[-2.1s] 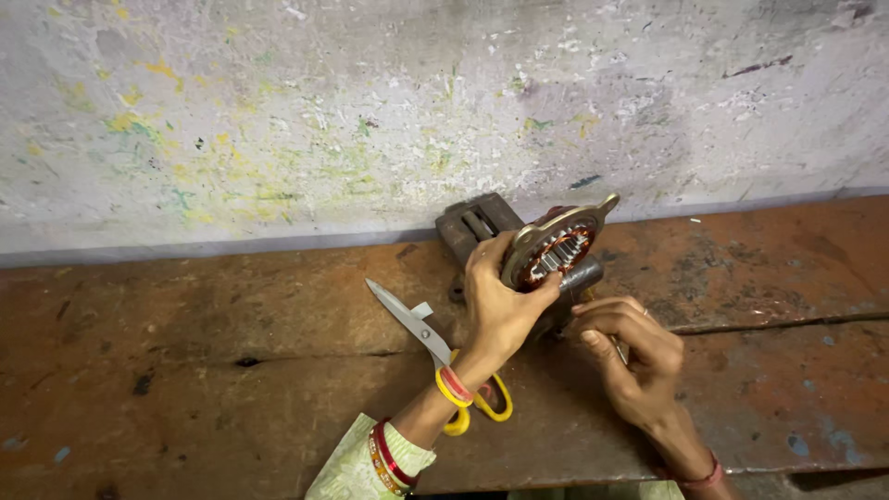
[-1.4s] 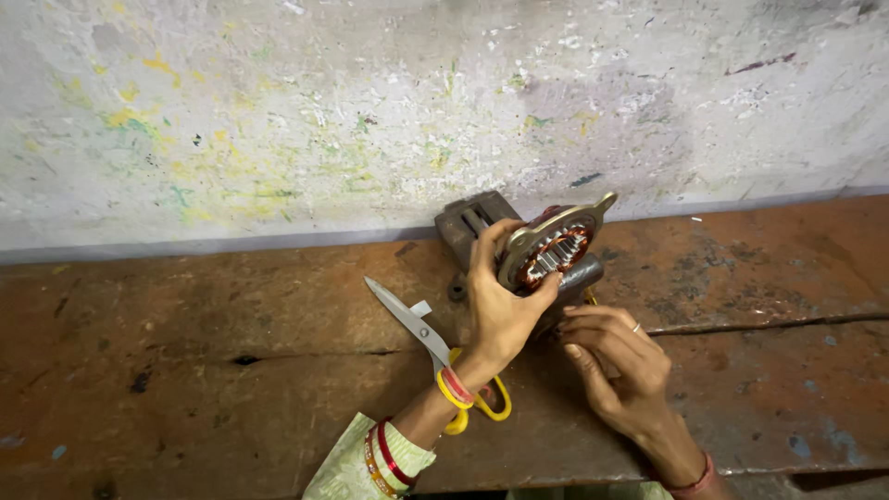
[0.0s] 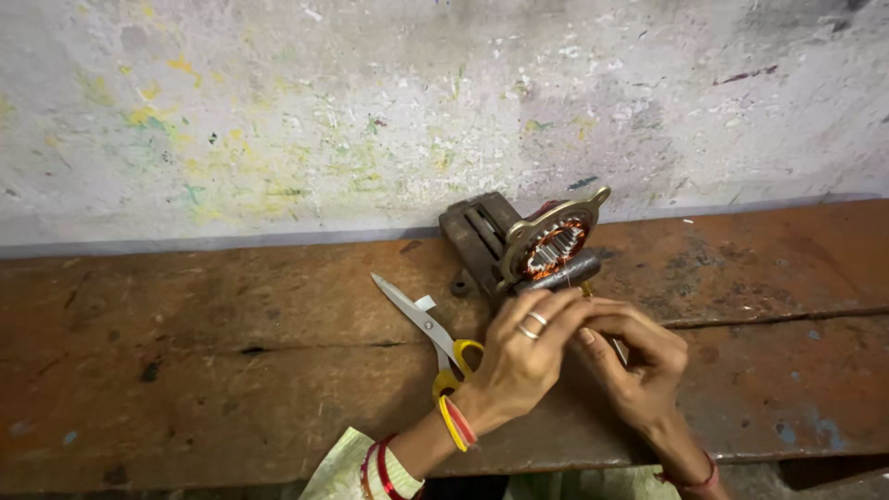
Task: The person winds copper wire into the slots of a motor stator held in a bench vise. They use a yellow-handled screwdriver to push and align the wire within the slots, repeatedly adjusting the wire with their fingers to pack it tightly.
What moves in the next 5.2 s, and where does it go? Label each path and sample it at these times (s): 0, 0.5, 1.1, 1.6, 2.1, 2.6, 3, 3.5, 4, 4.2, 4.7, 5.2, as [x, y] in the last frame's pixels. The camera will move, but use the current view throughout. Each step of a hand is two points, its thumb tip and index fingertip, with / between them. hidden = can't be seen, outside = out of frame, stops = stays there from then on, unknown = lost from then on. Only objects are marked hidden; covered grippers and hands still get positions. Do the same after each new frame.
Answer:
left hand: [556, 329]/[584, 300] [567, 320]/[576, 298] [518, 297]/[519, 300] [520, 238]/[536, 235] [539, 236]/[550, 234] [532, 217]/[542, 219] [535, 211]/[541, 212] [542, 211]/[543, 215] [543, 221]/[552, 225] [542, 230]/[555, 225] [549, 223]/[557, 221] [537, 239]/[555, 231]
right hand: [583, 329]/[584, 321] [601, 351]/[598, 335] [639, 261]/[645, 268] [565, 243]/[581, 252] [570, 236]/[580, 236] [564, 273]/[564, 266] [564, 283]/[563, 271] [570, 278]/[565, 265] stops

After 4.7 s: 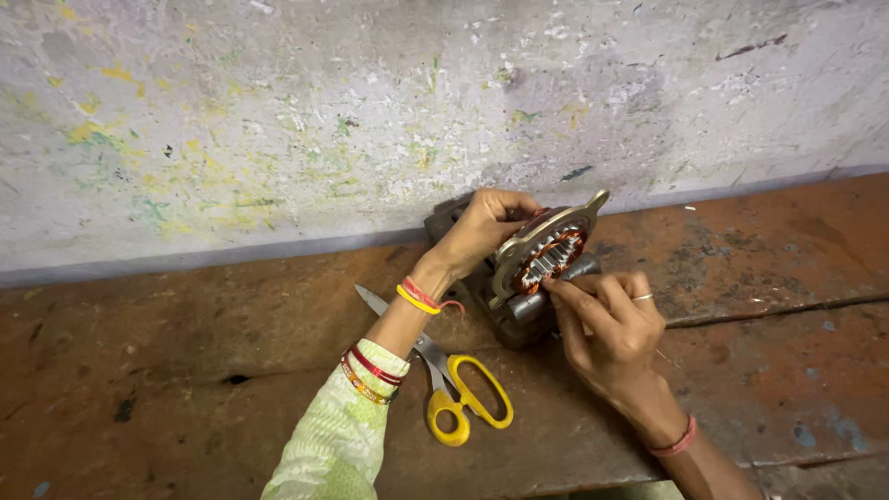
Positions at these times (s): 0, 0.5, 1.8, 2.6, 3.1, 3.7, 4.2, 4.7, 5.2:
left hand: [539, 226]/[548, 224] [527, 244]/[546, 234] [524, 248]/[546, 236] [524, 247]/[544, 240] [518, 253]/[542, 241] [512, 254]/[539, 242] [512, 254]/[535, 242] [513, 248]/[535, 242] [510, 255]/[537, 240]
right hand: [560, 291]/[552, 276] [557, 293]/[550, 279] [577, 293]/[569, 269] [590, 308]/[570, 268] [612, 303]/[588, 275] [645, 297]/[617, 292] [663, 294]/[635, 294] [573, 302]/[583, 284] [555, 290]/[558, 273]

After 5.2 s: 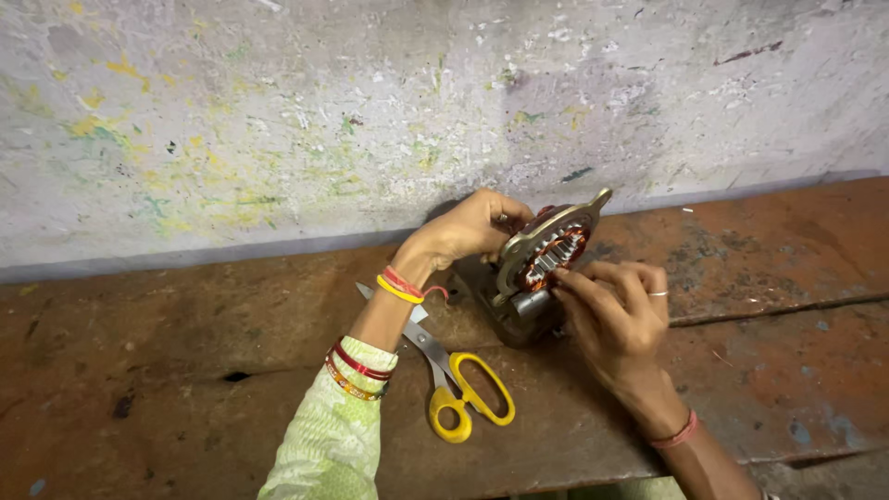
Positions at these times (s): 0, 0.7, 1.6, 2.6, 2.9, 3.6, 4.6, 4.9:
left hand: [513, 252]/[541, 237] [516, 250]/[530, 246] [522, 244]/[533, 242] [524, 243]/[541, 238] [526, 244]/[541, 239] [521, 241]/[543, 228] [553, 277]/[518, 224] [551, 276]/[520, 234]
right hand: [560, 286]/[563, 269] [570, 287]/[561, 270] [563, 282]/[562, 268] [552, 276]/[573, 264] [561, 279]/[571, 262] [579, 286]/[571, 263] [624, 288]/[618, 276] [586, 297]/[602, 297]

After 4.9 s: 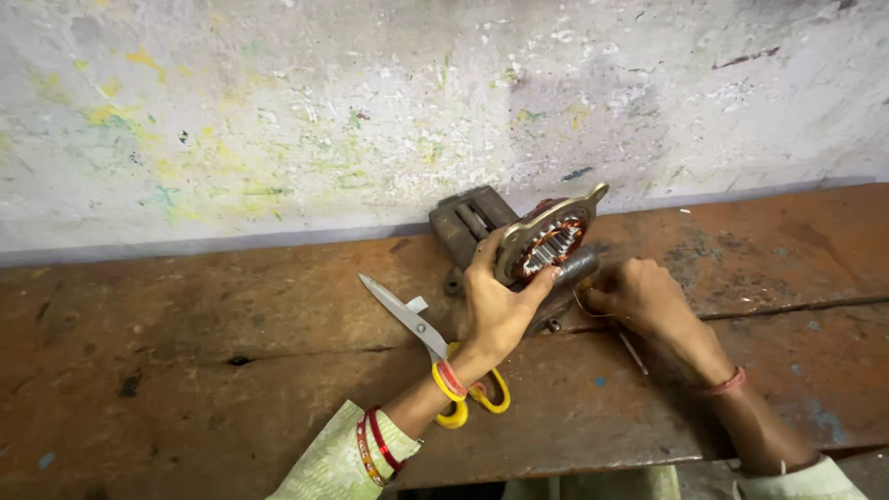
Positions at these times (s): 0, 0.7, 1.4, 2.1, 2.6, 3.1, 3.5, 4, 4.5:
yellow-handled screwdriver: [594, 300] [780, 337] [682, 374] [670, 360] [670, 354] [660, 357] [662, 369] [642, 370] [651, 364]
right hand: [587, 294]/[602, 294] [715, 266]/[709, 251] [591, 317]/[608, 300] [591, 294]/[597, 287] [598, 305]/[605, 301] [587, 308]/[601, 296] [589, 303]/[602, 295] [601, 292]/[602, 280] [602, 287]/[613, 276]

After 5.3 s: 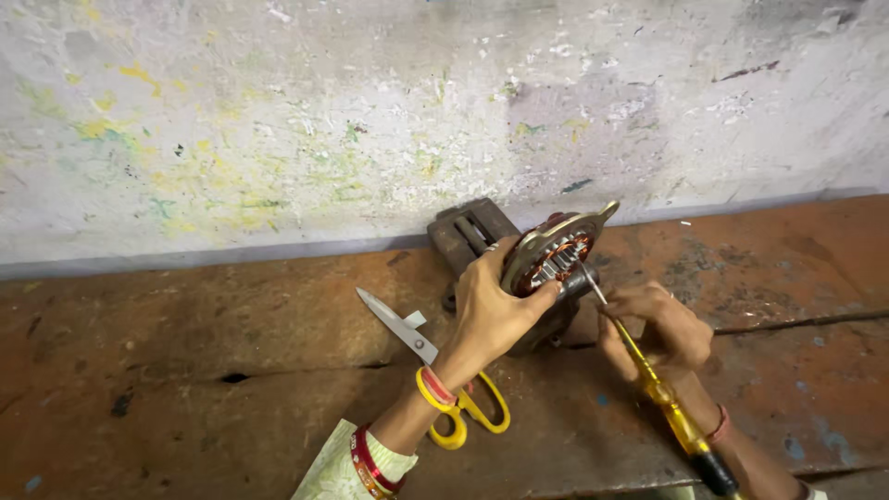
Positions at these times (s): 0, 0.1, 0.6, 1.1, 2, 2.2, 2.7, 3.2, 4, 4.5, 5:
yellow-handled screwdriver: [656, 386] [652, 391] [664, 385] [662, 382] [661, 390] [658, 394] [642, 383] [675, 387] [680, 377] [674, 383] [711, 389]
right hand: [608, 307]/[618, 298] [604, 312]/[607, 304] [603, 311]/[604, 305] [602, 304]/[603, 300] [604, 306]/[599, 297] [601, 319]/[599, 310] [588, 306]/[587, 296] [612, 312]/[610, 306] [594, 313]/[595, 308] [597, 319]/[588, 312] [629, 322]/[625, 322]

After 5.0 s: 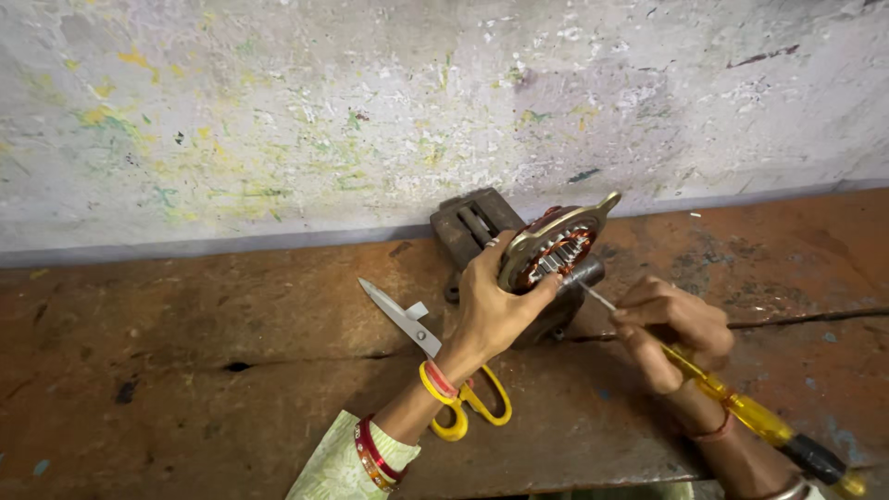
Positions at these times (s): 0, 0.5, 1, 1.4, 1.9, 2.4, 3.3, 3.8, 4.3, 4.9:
yellow-handled screwdriver: [715, 389] [701, 365] [712, 355] [686, 364] [685, 367] [681, 370] [678, 376] [684, 379] [702, 372] [703, 311]
right hand: [633, 319]/[629, 319] [623, 304]/[612, 298] [627, 302]/[619, 297] [602, 308]/[598, 301] [599, 309]/[594, 302] [592, 307]/[588, 300] [592, 312]/[590, 305] [600, 307]/[601, 301] [614, 310]/[608, 301] [592, 281]/[588, 268]

